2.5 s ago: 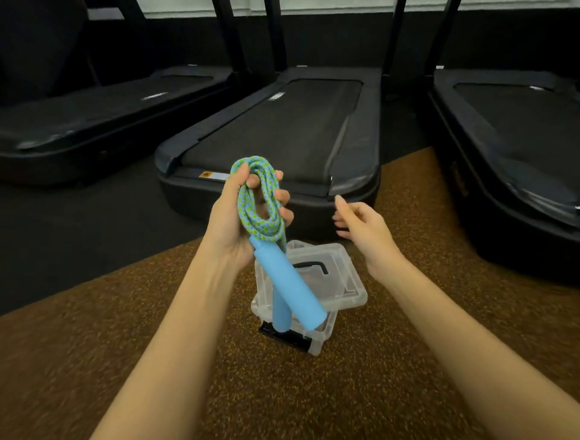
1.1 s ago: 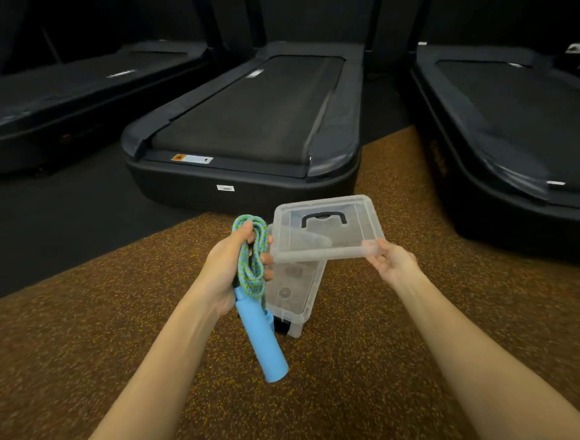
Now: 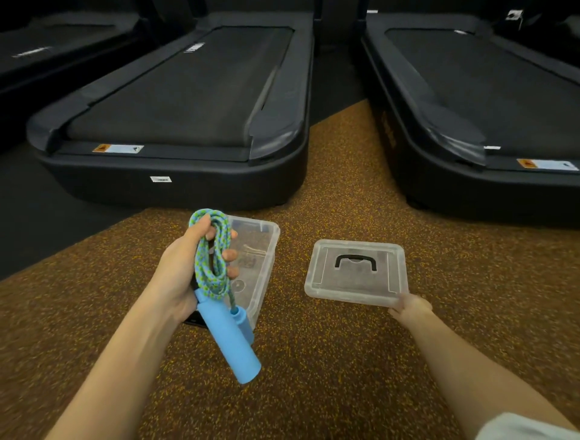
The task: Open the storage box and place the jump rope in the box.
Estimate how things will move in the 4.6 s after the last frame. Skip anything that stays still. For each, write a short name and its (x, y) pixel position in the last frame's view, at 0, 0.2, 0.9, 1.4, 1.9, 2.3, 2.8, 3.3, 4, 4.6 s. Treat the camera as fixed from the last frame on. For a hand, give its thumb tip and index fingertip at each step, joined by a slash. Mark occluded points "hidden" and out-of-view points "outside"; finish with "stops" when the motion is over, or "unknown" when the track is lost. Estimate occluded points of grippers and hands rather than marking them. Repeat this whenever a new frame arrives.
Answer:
green jump rope with blue handles: (218, 292) (216, 294) (186, 300) (152, 308) (160, 309) (163, 311) (171, 310) (184, 287) (232, 234) (274, 296)
clear plastic lid with black handle: (345, 267) (356, 275) stops
clear plastic storage box with black latches: (237, 272) (237, 272) (237, 272) (232, 271) (242, 284) (265, 312) (281, 312) stops
left hand: (212, 213)/(217, 238) (212, 215)/(225, 242) (182, 219)/(195, 246) (152, 223)/(156, 252) (157, 224)/(157, 248) (162, 222)/(160, 249) (167, 222)/(164, 250) (179, 202)/(184, 228) (213, 178)/(227, 197) (262, 265)/(261, 271)

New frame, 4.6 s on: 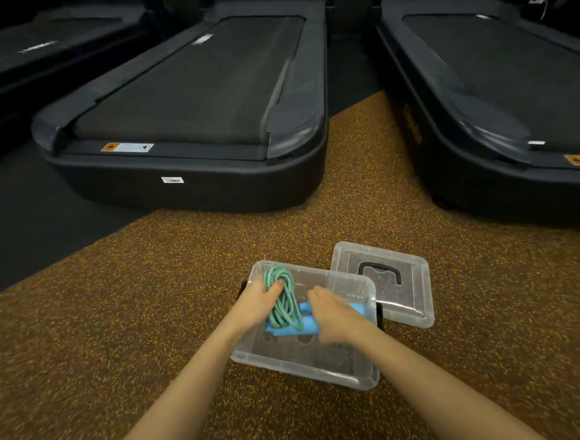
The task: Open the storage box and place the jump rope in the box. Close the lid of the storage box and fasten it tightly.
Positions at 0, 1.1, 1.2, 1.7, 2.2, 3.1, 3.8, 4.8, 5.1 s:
green jump rope with blue handles: (299, 310) (299, 335) (300, 333) stops
clear plastic lid with black handle: (382, 283) (382, 283) (382, 283) (382, 283) (382, 283) (385, 271) (362, 208) (311, 299) (313, 306)
left hand: (286, 277)/(284, 283) (276, 310)/(279, 290) (279, 315)/(284, 293) (343, 235)/(342, 243) (331, 250)/(327, 259) (335, 262)/(331, 272) (311, 209)/(313, 205) (241, 291)/(241, 288) (243, 300)/(249, 305)
right hand: (313, 331)/(308, 301) (312, 348)/(314, 311) (315, 338)/(316, 308) (396, 239)/(394, 240) (432, 302)/(438, 309) (428, 296)/(429, 292) (408, 240)/(416, 218) (369, 267)/(374, 272) (372, 279)/(375, 285)

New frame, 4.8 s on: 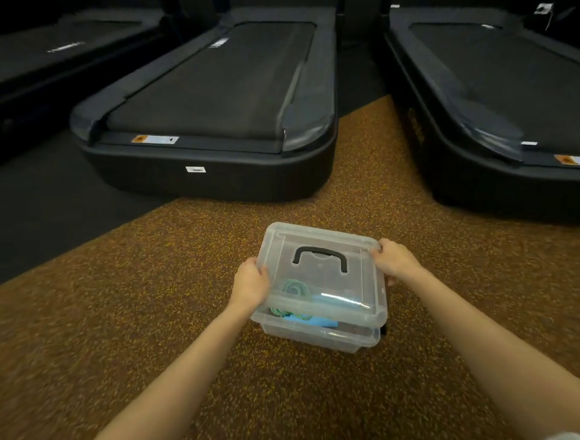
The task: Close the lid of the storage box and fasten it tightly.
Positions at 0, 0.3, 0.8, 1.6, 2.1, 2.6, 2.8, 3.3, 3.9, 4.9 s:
clear plastic lid with black handle: (321, 273) (322, 280) (320, 284) (319, 290) stops
left hand: (261, 262)/(260, 262) (261, 271)/(266, 276) (260, 277)/(264, 281) (259, 283)/(264, 283) (259, 282)/(263, 281) (259, 281)/(262, 280) (259, 281)/(262, 282) (267, 276)/(241, 270) (266, 271)/(256, 282) (270, 277)/(254, 256)
right hand: (373, 246)/(377, 252) (375, 257)/(378, 264) (373, 256)/(375, 261) (366, 274)/(369, 286) (369, 277)/(376, 285) (378, 275)/(384, 279) (379, 274)/(389, 272) (377, 275)/(387, 269) (376, 275)/(387, 270) (376, 272)/(378, 276)

